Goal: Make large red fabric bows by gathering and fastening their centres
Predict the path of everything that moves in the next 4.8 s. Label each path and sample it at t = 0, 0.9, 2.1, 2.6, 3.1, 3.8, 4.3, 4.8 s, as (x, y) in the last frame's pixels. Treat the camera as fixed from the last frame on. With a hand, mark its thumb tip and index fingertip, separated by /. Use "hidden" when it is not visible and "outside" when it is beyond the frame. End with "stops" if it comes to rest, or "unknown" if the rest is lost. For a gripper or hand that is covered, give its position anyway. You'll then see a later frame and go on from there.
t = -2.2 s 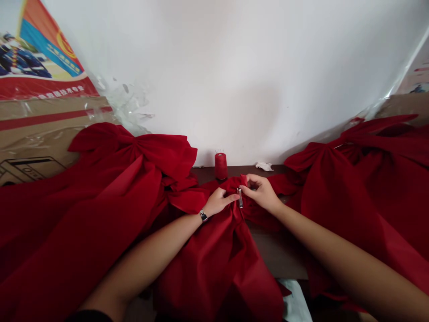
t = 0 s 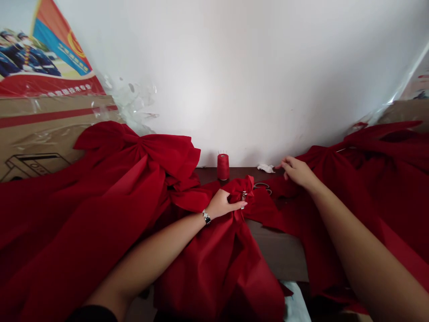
silver metal hair clip: (243, 199) (229, 197) hidden (236, 195) (236, 195) (236, 196) (236, 196) (236, 191)
sewing needle: (277, 167) hidden hidden hidden (256, 184) hidden hidden hidden
left hand: (247, 203)/(244, 196) (236, 191)/(238, 192) (241, 190)/(240, 188) (241, 195)/(241, 195) (242, 195)/(241, 196) (242, 195)/(240, 196) (241, 195)/(240, 196) (242, 197)/(236, 192)
right hand: (281, 164)/(280, 169) (244, 192)/(243, 189) (255, 175)/(256, 183) (246, 197)/(242, 181) (256, 177)/(254, 174) (261, 168)/(253, 167) (269, 162)/(264, 160) (243, 191)/(249, 190)

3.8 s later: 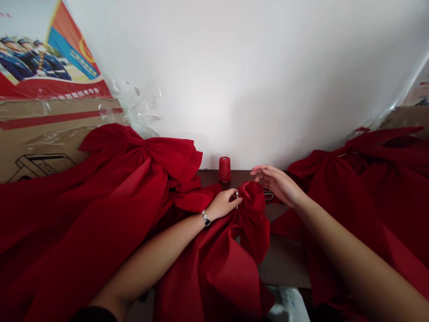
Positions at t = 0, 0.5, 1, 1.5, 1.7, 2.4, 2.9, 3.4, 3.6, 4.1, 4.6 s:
left hand: (243, 198)/(241, 199) (242, 198)/(240, 200) (243, 201)/(237, 195) (246, 203)/(246, 186) (245, 201)/(248, 193) (238, 198)/(242, 191) (238, 197)/(245, 195) (241, 198)/(245, 196) (243, 194)/(245, 196) (244, 196)/(243, 200) (244, 195)/(242, 199)
right hand: (263, 171)/(255, 171) (270, 166)/(265, 164) (244, 194)/(250, 193) (248, 186)/(252, 191) (254, 179)/(256, 185) (250, 186)/(250, 188) (248, 190)/(249, 193) (251, 186)/(252, 189) (250, 185)/(252, 187) (255, 180)/(257, 180) (298, 157)/(300, 157)

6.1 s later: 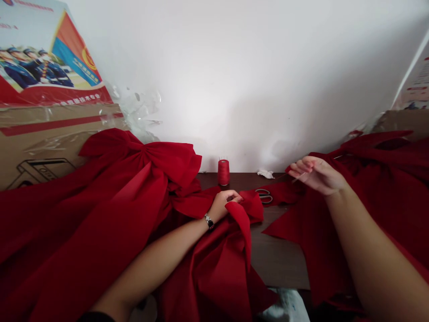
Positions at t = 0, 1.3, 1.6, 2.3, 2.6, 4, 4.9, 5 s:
black-handled scissors: (263, 195) (263, 195) (263, 195) (263, 195) (263, 195) (265, 185) (290, 168) (294, 165)
sewing needle: (298, 178) (228, 165) (227, 164) hidden hidden hidden hidden hidden
right hand: (311, 164)/(312, 172) (230, 166)/(228, 168) (229, 165)/(227, 167) (249, 198)/(242, 197) (258, 185)/(256, 184) (263, 196)/(273, 196) (294, 173)/(300, 164) (301, 171)/(305, 160)

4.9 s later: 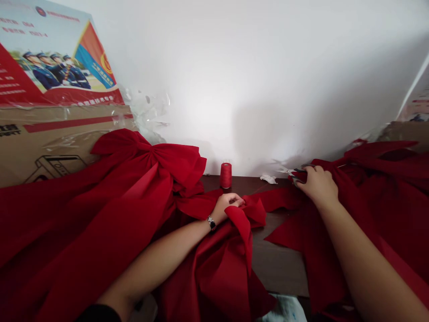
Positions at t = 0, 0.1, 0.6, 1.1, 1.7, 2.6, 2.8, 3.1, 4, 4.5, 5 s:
black-handled scissors: (294, 174) (298, 171) (299, 176) (286, 186) (288, 186) (288, 186) (288, 186) (288, 186) (288, 186) (287, 190) (293, 193)
right hand: (297, 179)/(304, 170) (304, 177)/(309, 167) (310, 180)/(308, 172) (283, 183)/(284, 184) (257, 189)/(255, 188) (252, 181)/(250, 178) (259, 166)/(259, 161) (269, 151)/(271, 149) (242, 169)/(237, 161) (297, 190)/(287, 189) (293, 194)/(301, 192)

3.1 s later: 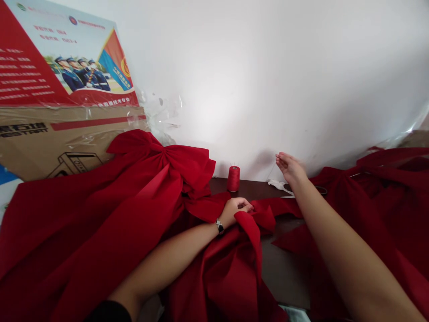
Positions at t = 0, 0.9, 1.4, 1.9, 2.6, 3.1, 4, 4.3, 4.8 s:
black-handled scissors: (306, 194) (306, 194) (299, 197) (304, 200) (300, 183) (285, 215) (280, 208) (278, 207) (276, 207)
right hand: (279, 156)/(281, 154) (251, 172)/(246, 165) (307, 197)/(297, 195) (303, 201)/(311, 199) (298, 196)/(302, 188) (282, 217)/(289, 230) (271, 209)/(277, 221) stops

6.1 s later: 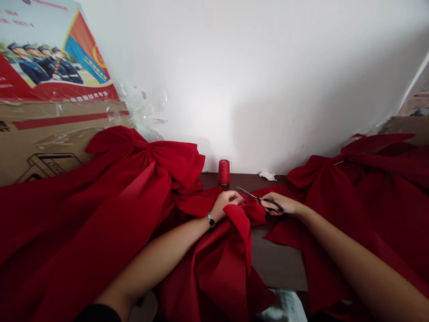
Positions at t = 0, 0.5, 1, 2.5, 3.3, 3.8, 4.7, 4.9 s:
black-handled scissors: (261, 200) (264, 192) (272, 199) stops
right hand: (260, 203)/(267, 210) (263, 200)/(269, 201) (264, 188)/(263, 188) (243, 191)/(244, 195) (243, 192)/(244, 194) (243, 192)/(245, 196) stops

